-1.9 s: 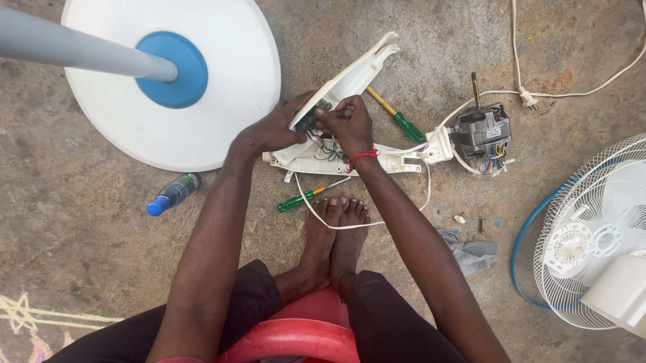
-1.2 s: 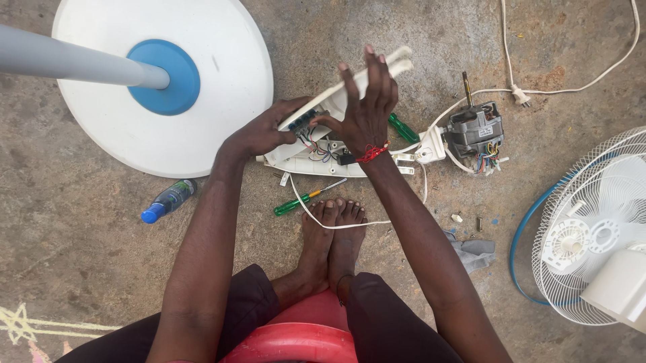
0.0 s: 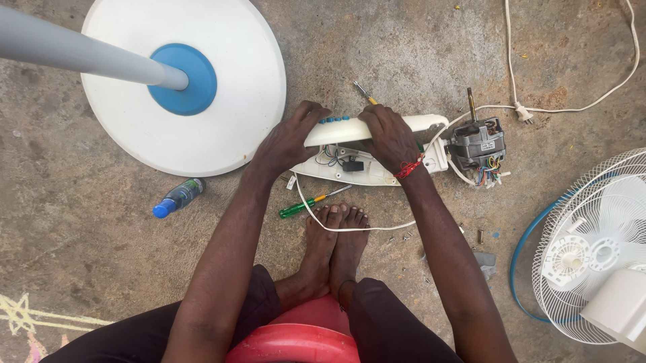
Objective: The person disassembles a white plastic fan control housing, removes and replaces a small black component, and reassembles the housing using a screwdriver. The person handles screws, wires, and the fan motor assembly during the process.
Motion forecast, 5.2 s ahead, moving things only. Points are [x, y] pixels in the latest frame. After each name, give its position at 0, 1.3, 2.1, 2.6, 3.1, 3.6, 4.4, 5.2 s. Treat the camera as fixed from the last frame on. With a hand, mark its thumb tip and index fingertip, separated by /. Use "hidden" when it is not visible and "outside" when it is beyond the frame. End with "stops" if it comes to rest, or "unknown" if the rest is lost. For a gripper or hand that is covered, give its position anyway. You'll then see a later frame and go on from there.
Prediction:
black switch block with blue buttons: [334, 119] [331, 118] [331, 119] [330, 120] [337, 118] [340, 118] [333, 118] [329, 137]
left hand: [317, 154]/[328, 112] [326, 147]/[317, 116] [325, 145]/[338, 118] [324, 144]/[332, 108] [322, 145]/[335, 115] [322, 143]/[343, 115] [329, 146]/[324, 114] [328, 142]/[321, 128]
right hand: [357, 138]/[362, 117] [358, 141]/[361, 117] [362, 138]/[360, 117] [368, 135]/[360, 118] [364, 135]/[360, 116] [364, 133]/[360, 116] [361, 131]/[361, 113] [352, 135]/[349, 110]

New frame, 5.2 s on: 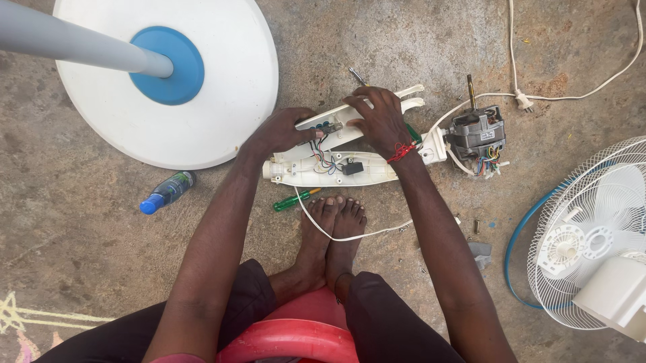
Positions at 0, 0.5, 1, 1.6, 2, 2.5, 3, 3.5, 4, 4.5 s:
white housing cover with button holes: [345, 121] [352, 115] [354, 115] [354, 117] [356, 116] [357, 115] [356, 120] [395, 206] [395, 178] [323, 116]
white housing half with wiring: [340, 169] [340, 169] [340, 169] [340, 169] [340, 169] [340, 169] [342, 177] [359, 216] [360, 210] [344, 176]
black switch block with blue buttons: [325, 129] [328, 129] [330, 127] [331, 129] [329, 131] [331, 130] [324, 141] [318, 144] [312, 148] [306, 151]
left hand: [324, 135]/[317, 120] [325, 136]/[320, 117] [327, 133]/[323, 106] [338, 139]/[326, 108] [337, 139]/[327, 106] [336, 142]/[325, 121] [330, 147]/[319, 127] [381, 221]/[384, 190] [370, 202]/[371, 177] [315, 156]/[300, 138]
right hand: [349, 127]/[346, 101] [339, 126]/[346, 121] [342, 124]/[348, 122] [344, 124]/[349, 124] [345, 124]/[349, 122] [344, 129]/[349, 126] [358, 204]/[369, 150] [377, 222]/[374, 190] [379, 189]/[377, 167] [344, 121]/[342, 113]

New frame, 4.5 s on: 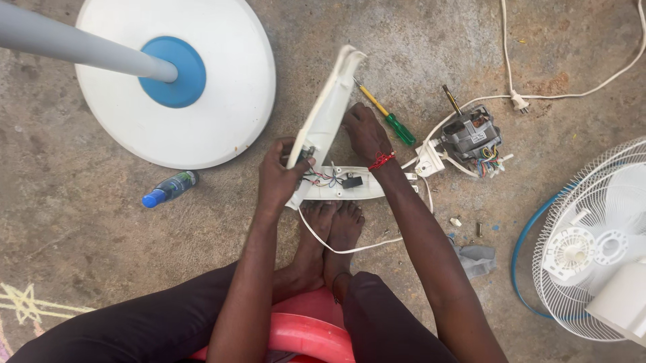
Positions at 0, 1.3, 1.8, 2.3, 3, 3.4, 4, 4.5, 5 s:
white housing cover with button holes: [321, 123] [361, 130] [358, 129] [357, 131] [355, 130] [355, 127] [356, 130] [384, 138] [369, 143]
black switch block with blue buttons: [305, 156] [332, 132] [329, 131] [327, 134] [326, 133] [327, 131] [326, 133] [329, 137] [332, 141]
grey cloth rag: [473, 259] [527, 289] [564, 295] stops
left hand: [313, 161]/[299, 144] [338, 141]/[331, 120] [334, 140]/[331, 114] [332, 142]/[330, 116] [333, 140]/[328, 112] [332, 139]/[325, 111] [332, 140]/[327, 113] [374, 147]/[379, 126] [426, 258]/[431, 244]
right hand: [344, 128]/[342, 120] [430, 272]/[434, 269] [404, 280]/[410, 284] [441, 241]/[453, 239] [442, 246]/[448, 241] [441, 268]/[444, 258] [457, 251]/[453, 233] [460, 262]/[462, 256] [427, 255]/[428, 251]

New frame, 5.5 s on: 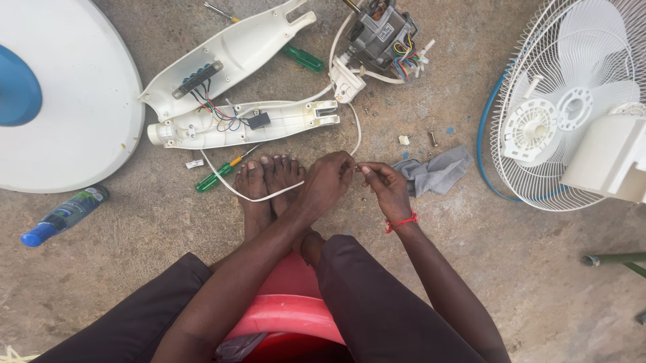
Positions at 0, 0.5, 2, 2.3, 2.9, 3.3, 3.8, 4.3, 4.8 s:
grey cloth rag: [434, 172] [458, 196] [465, 211] stops
small metal screw: [358, 166] [349, 163] [348, 168] [347, 167] [345, 168] [338, 174] hidden hidden hidden
left hand: [349, 170]/[350, 164] [346, 165]/[346, 159] [347, 169]/[344, 164] [347, 169]/[344, 164] [344, 170]/[340, 167] [335, 176]/[334, 172] [344, 172]/[341, 169] [345, 173]/[352, 162] [344, 178]/[346, 172]
right hand: [364, 169]/[359, 163] [429, 202]/[430, 195] [386, 197]/[383, 191] [405, 204]/[405, 200] [375, 192]/[378, 182] [352, 181]/[354, 174] [352, 176]/[357, 166] stops

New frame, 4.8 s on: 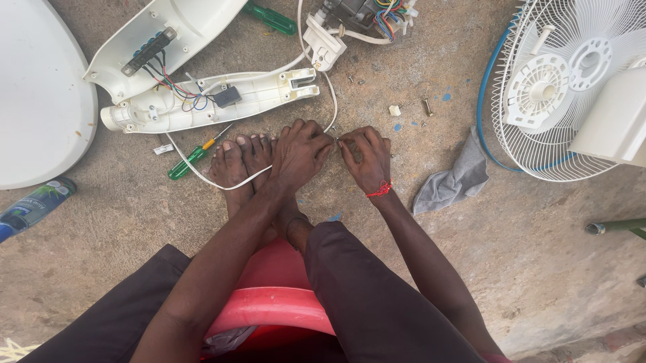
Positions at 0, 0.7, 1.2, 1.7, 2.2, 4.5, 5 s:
white housing half with wiring: [211, 102] [211, 102] [211, 102] [211, 102] [211, 102] hidden [236, 64]
black switch block with blue buttons: [148, 51] [148, 51] [148, 51] [148, 51] [148, 51] hidden [171, 38]
metal fan motor with white bracket: [356, 9] [356, 9] [356, 9] [356, 9] [356, 9] outside outside
left hand: [329, 149]/[330, 143] [332, 144]/[332, 139] [326, 146]/[325, 142] [325, 147]/[324, 142] [302, 114]/[294, 94] unknown
right hand: [340, 147]/[343, 139] [339, 147]/[340, 139] [339, 145]/[342, 140] [336, 151]/[340, 145] [338, 150]/[344, 141] [371, 24]/outside [381, 35]/outside

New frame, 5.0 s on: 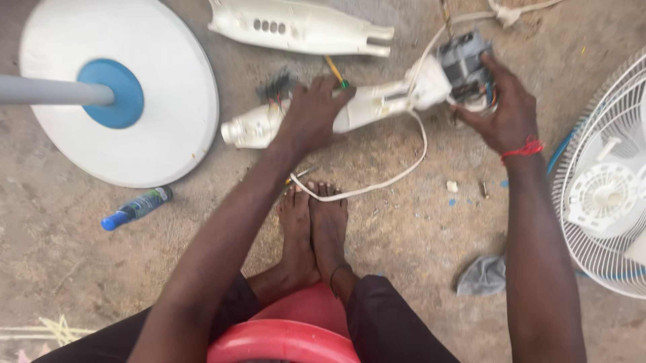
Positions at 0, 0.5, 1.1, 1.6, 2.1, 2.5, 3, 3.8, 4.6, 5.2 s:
white housing cover with button holes: [301, 27] [301, 27] outside [269, 19] [269, 19] [269, 19] [269, 19] hidden hidden hidden
white housing half with wiring: [321, 113] [313, 141] [308, 139] stops
metal fan motor with white bracket: [466, 66] [455, 66] [454, 57] [450, 78] stops
left hand: [348, 138]/[353, 87] [352, 165]/[351, 122] [303, 28]/outside [358, 122]/[358, 113] [368, 159]/[369, 149] [378, 203]/[393, 185] [378, 198]/[390, 194] [391, 206]/[388, 198] [386, 205]/[388, 201] [384, 207]/[386, 206]
right hand: [454, 109]/[487, 54] [455, 115]/[472, 62] [462, 93]/[472, 54] [432, 12]/[432, 3] [421, 4]/[423, 6] [467, 121]/[472, 113] [404, 217]/[415, 203] [398, 211]/[407, 206] [396, 212]/[402, 205] [393, 210]/[400, 201]

